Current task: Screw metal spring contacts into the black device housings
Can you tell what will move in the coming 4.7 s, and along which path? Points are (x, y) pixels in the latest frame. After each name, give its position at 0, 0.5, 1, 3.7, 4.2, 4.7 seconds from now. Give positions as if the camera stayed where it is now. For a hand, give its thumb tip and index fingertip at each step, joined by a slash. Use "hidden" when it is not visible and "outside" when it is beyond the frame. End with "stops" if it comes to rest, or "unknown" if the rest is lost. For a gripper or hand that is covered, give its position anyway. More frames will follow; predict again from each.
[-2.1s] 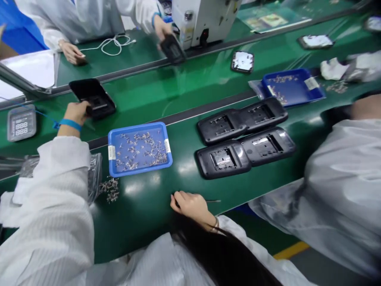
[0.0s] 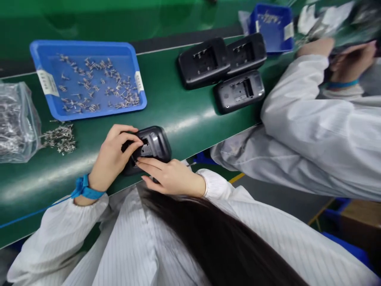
black device housing: (149, 148) (150, 148) (150, 148) (140, 149) outside outside
left hand: (139, 139)/(140, 141) (142, 139)/(142, 140) (144, 144)/(144, 145) (154, 179)/(151, 157) outside (57, 75)/(48, 77)
right hand: (143, 178)/(137, 163) (143, 178)/(137, 163) (144, 179)/(137, 164) (178, 174)/(190, 184) (144, 165)/(151, 172) unknown

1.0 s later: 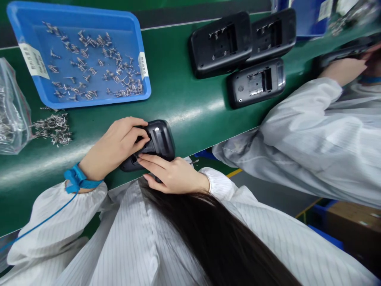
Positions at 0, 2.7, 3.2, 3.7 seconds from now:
black device housing: (152, 144) (142, 146) outside hidden
left hand: (146, 140)/(147, 140) (155, 177)/(153, 154) outside (42, 50)/(32, 53)
right hand: (146, 177)/(138, 160) (185, 178)/(195, 187) (145, 161)/(153, 168) unknown

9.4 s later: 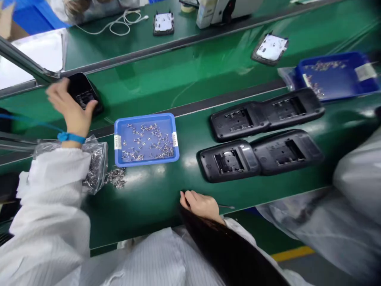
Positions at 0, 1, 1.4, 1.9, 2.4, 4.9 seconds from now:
black device housing: (228, 160) (189, 198) (172, 208) (174, 206) (178, 204) (158, 221)
right hand: (183, 191)/(191, 202) (185, 213)/(183, 198) (176, 228)/(169, 225) (182, 226)/(173, 216) (179, 226)/(173, 216) (191, 201)/(198, 209)

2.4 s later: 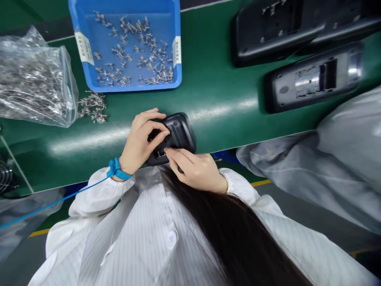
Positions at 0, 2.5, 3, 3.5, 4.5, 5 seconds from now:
black device housing: (171, 137) (147, 155) outside outside hidden hidden
black device housing: (313, 78) (313, 78) (313, 78) (313, 78) (313, 78) (178, 135)
left hand: (168, 132)/(166, 131) (131, 161)/(135, 149) unknown
right hand: (171, 158)/(165, 150) (186, 135)/(192, 144) (175, 132)/(180, 144) unknown

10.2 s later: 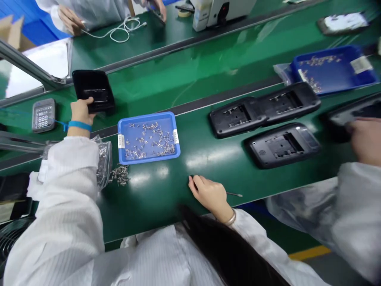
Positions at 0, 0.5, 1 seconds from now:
black device housing: (284, 145) (284, 145) (223, 153)
left hand: (97, 90)/(92, 95) (139, 125)/(140, 127) (157, 168)/(157, 167)
right hand: (190, 177)/(197, 186) (192, 172)/(197, 182) (223, 173)/(220, 161)

